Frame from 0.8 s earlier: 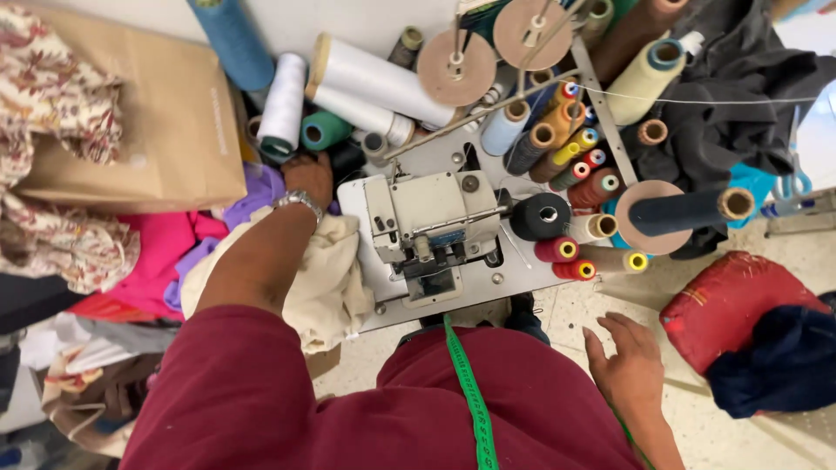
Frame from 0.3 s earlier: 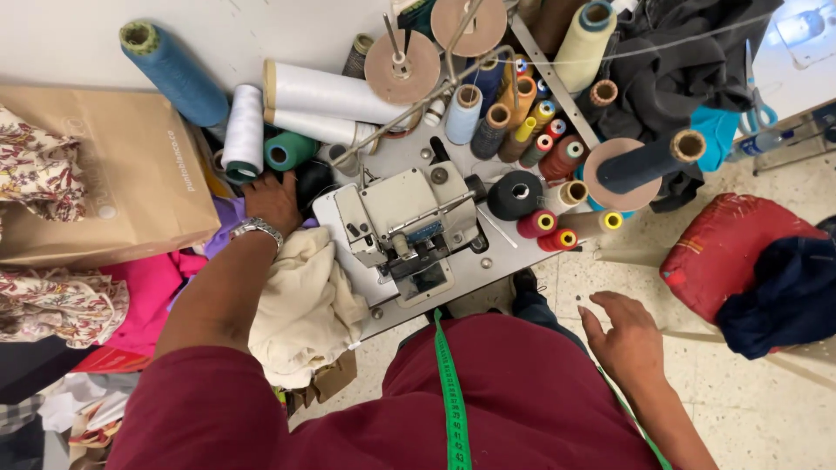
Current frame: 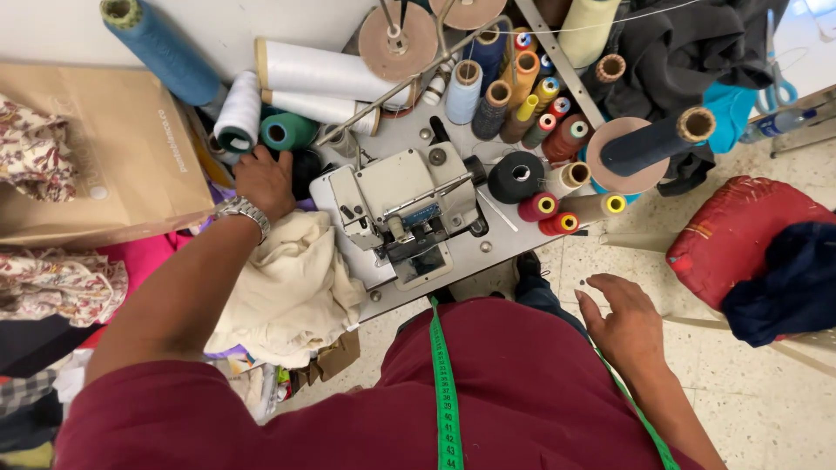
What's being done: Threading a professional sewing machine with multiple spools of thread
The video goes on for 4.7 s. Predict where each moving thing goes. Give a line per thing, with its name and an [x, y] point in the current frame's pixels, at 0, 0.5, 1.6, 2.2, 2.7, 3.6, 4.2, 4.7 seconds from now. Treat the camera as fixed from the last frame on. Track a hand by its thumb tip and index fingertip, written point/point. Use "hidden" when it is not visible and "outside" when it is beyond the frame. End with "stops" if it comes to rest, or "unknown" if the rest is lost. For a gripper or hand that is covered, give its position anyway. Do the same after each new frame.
black thread cone with green core: [302, 171] [233, 212] [570, 255] [545, 233] [510, 201] [434, 79] [403, 30] [401, 28]
left hand: [284, 171]/[280, 166] [236, 233]/[173, 196] [508, 291]/[500, 254] [556, 333]/[549, 331] [534, 264]/[534, 258] unknown
right hand: [580, 292]/[589, 281] [583, 263]/[583, 246] [645, 298]/[532, 269] [579, 280]/[536, 186] [510, 239]/[540, 173] [607, 250]/[619, 215] [636, 284]/[647, 259] [630, 279]/[632, 246]

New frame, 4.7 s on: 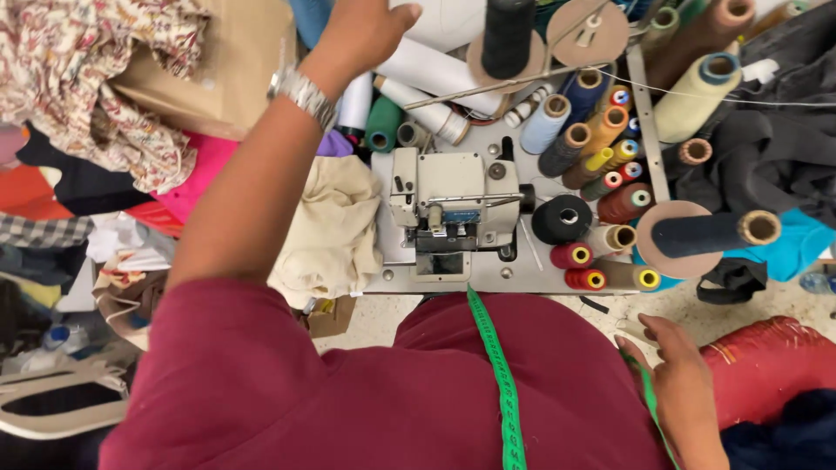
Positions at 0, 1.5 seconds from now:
left hand: [413, 14]/[403, 13] [355, 166]/[357, 184]
right hand: [624, 347]/[639, 318] [607, 311]/[614, 279]

